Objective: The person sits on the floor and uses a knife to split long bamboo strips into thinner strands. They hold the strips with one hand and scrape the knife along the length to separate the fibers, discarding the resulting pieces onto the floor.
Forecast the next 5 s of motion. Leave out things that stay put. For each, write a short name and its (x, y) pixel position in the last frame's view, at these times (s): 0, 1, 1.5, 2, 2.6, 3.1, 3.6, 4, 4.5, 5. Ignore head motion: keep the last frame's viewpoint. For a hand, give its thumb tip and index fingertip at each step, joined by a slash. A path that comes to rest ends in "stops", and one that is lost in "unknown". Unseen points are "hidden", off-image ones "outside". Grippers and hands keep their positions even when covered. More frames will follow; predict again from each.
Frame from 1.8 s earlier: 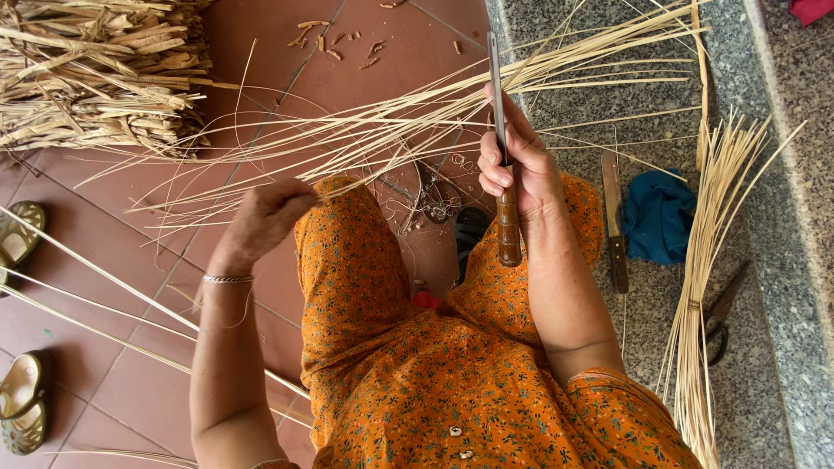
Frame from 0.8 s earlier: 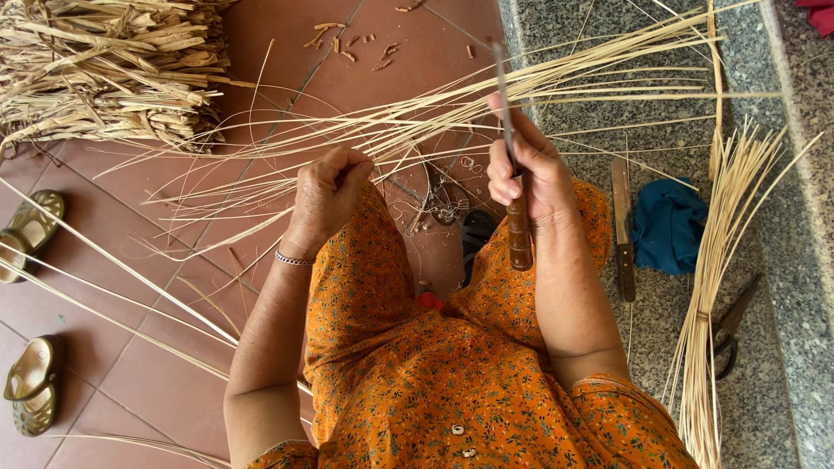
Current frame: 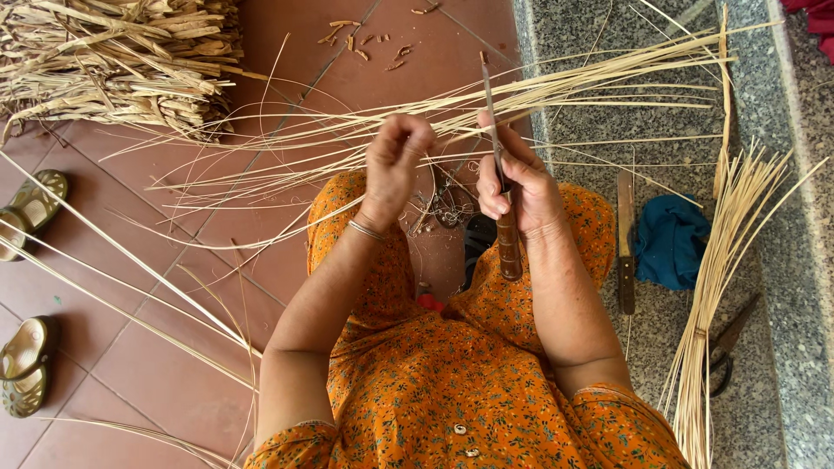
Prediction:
broad knife with a glossy brown handle: (499, 171) (459, 198) (471, 185) (486, 188) (527, 165) (535, 172) (531, 180) (462, 195) (562, 176) (501, 181)
long thin bamboo strip: (450, 135) (426, 157) (441, 144) (422, 159) (414, 158) (451, 153) (409, 153) (421, 180) (429, 173) (422, 167)
left hand: (425, 129)/(426, 134) (417, 140)/(419, 145) (424, 161)/(420, 142) (386, 177)/(390, 177) (335, 184)/(327, 156) (406, 181)/(407, 181) (399, 163)/(405, 159) (427, 187)/(434, 180) (387, 191)/(390, 194) (399, 184)/(407, 174)
right hand: (504, 157)/(482, 116) (457, 172)/(439, 136) (472, 158)/(449, 129) (482, 161)/(463, 130) (539, 141)/(515, 112) (537, 148)/(519, 120) (533, 166)/(514, 131) (462, 188)/(455, 177) (566, 153)/(557, 132) (499, 165)/(481, 141)

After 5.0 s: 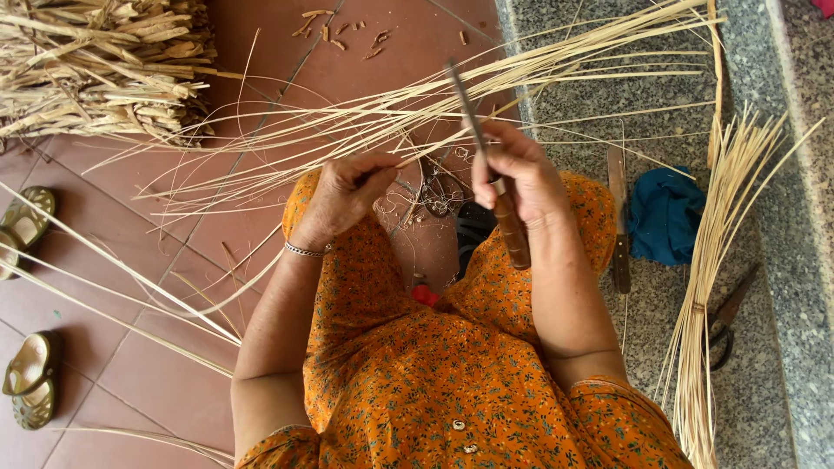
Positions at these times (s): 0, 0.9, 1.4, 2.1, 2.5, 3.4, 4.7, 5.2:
broad knife with a glossy brown handle: (491, 169) (482, 187) (515, 176) (459, 158) (451, 141) (495, 127) (498, 128) (492, 117)
long thin bamboo strip: (410, 159) (258, 104) (428, 133) (351, 182) (290, 206) outside (202, 456) (202, 456)
long pale bamboo strip: hidden hidden hidden hidden hidden (296, 183) (296, 183) (271, 177)
left hand: (389, 178)/(396, 168) (195, 101)/(228, 105) (431, 133)/(433, 138) (303, 219)/(312, 217) (212, 272)/(217, 266) outside (213, 303)/(225, 305) (290, 187)/(280, 171)
right hand: (489, 154)/(469, 129) (483, 170)/(454, 148) (522, 163)/(494, 118) (457, 142)/(431, 113) (451, 128)/(420, 99) (490, 81)/(476, 72) (494, 97)/(484, 92) (498, 100)/(484, 85)

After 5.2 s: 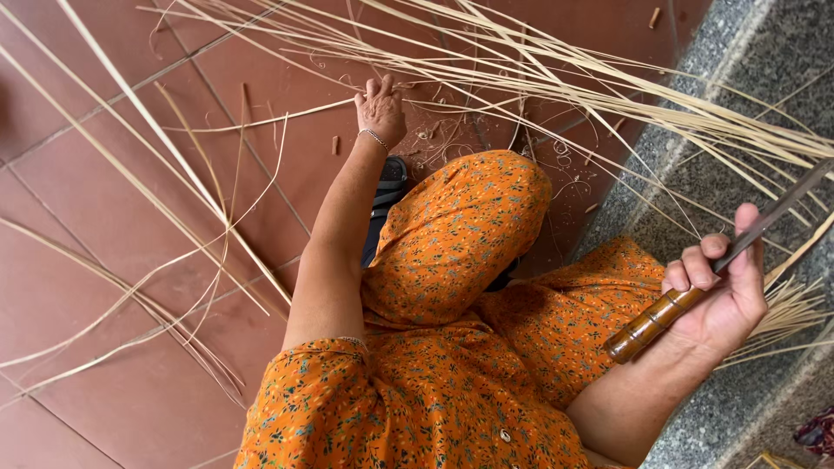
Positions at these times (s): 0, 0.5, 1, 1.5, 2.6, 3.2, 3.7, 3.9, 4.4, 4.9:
broad knife with a glossy brown handle: (723, 261) (710, 273) (653, 283) (606, 310) (625, 263) (575, 337) (542, 348) (554, 386) (628, 328) (620, 256)
long pale bamboo strip: (384, 91) (434, 17) (617, 199) (616, 261) (571, 241) (576, 241) (566, 216) (541, 202) (574, 190) (587, 224)
left hand: (399, 117)/(398, 91) (454, 25)/(464, 11) (607, 205)/(604, 204) (524, 271)/(518, 285) (452, 294)/(457, 301) (491, 277)/(494, 284) (490, 252)/(495, 258) (494, 246)/(497, 250) (483, 257)/(489, 266) (479, 293)/(487, 302)
right hand: (745, 252)/(747, 229) (744, 261)/(742, 233) (666, 281)/(669, 215) (619, 302)/(607, 257) (634, 245)/(643, 211) (581, 346)/(610, 258) (541, 348)/(529, 325) (563, 376)/(550, 363) (645, 321)/(645, 236) (635, 240)/(669, 199)

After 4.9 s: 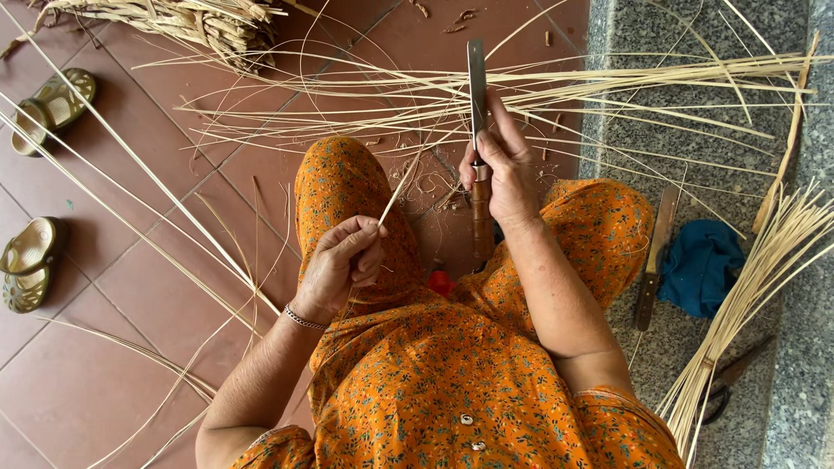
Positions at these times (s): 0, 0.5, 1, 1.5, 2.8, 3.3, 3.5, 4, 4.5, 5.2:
broad knife with a glossy brown handle: (480, 156) (601, 131) (435, 249) (434, 248) (500, 179) (422, 216) (420, 224) (451, 196) (480, 176) (469, 191)
long pale bamboo strip: (430, 137) (342, 97) (364, 106) (374, 100) (383, 104) (435, 138) (438, 143) (436, 154) (456, 145) (459, 150)
left hand: (369, 228)/(378, 233) (319, 174)/(327, 184) (362, 124)/(370, 120) (370, 102)/(380, 104) (327, 127)/(330, 119) (368, 211)/(363, 206) (373, 215)/(376, 212) (338, 244)/(343, 240) (280, 259)/(286, 244) (325, 244)/(333, 239)
right hand: (478, 136)/(489, 93) (605, 107)/(630, 69) (440, 231)/(402, 213) (430, 223)/(398, 180) (505, 167)/(480, 126) (414, 200)/(390, 174) (408, 206)/(386, 191) (448, 181)/(424, 163) (480, 157)/(470, 142) (470, 174)/(460, 160)

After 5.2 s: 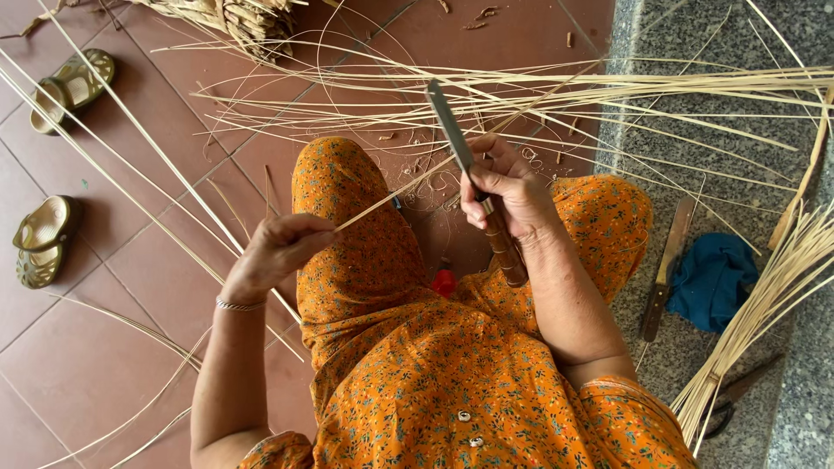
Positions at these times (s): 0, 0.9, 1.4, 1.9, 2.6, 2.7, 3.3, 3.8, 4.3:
broad knife with a glossy brown handle: (478, 189) (466, 195) (474, 196) (524, 167) (629, 171) (577, 163) (449, 199) (459, 194) (465, 188)
long pale bamboo strip: (469, 147) (487, 138) (501, 132) (495, 138) (370, 106) (404, 94) (472, 122) (492, 132) (493, 135)
left hand: (332, 238)/(340, 233) (357, 206)/(351, 177) (394, 205)/(401, 198) (338, 220)/(348, 213) (299, 191)/(311, 186) (337, 183)/(348, 177) (397, 188)/(408, 182) (407, 198)/(412, 192) (398, 210)/(405, 208)
right hand: (480, 171)/(470, 157) (463, 180)/(458, 166) (474, 179)/(465, 162) (529, 151)/(520, 134) (658, 129)/(651, 112) (588, 151)/(576, 116) (445, 191)/(434, 155) (450, 184)/(449, 168) (461, 175)/(464, 166)

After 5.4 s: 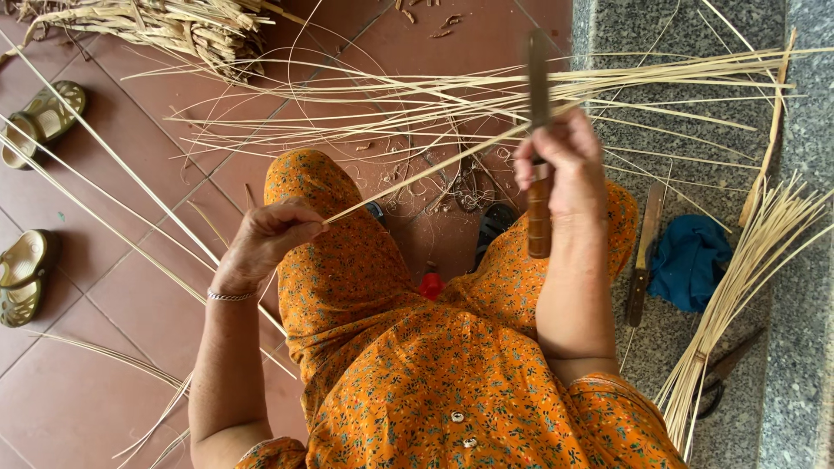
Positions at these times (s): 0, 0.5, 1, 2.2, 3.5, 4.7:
broad knife with a glossy brown handle: (538, 150) (533, 158) (491, 172) (517, 177) (449, 170) (473, 155)
long pale bamboo strip: (463, 155) (429, 126) (455, 134) (389, 145) (408, 152) (426, 146)
left hand: (317, 230)/(324, 226) (319, 218)/(323, 209) (325, 211)/(321, 195) (385, 161)/(406, 156) (277, 270)/(279, 268) (285, 258)/(293, 260)
right hand: (538, 127)/(543, 127) (538, 159)/(522, 118) (490, 155)/(485, 121) (525, 157)/(523, 103) (441, 151)/(422, 137) (473, 134)/(463, 119)

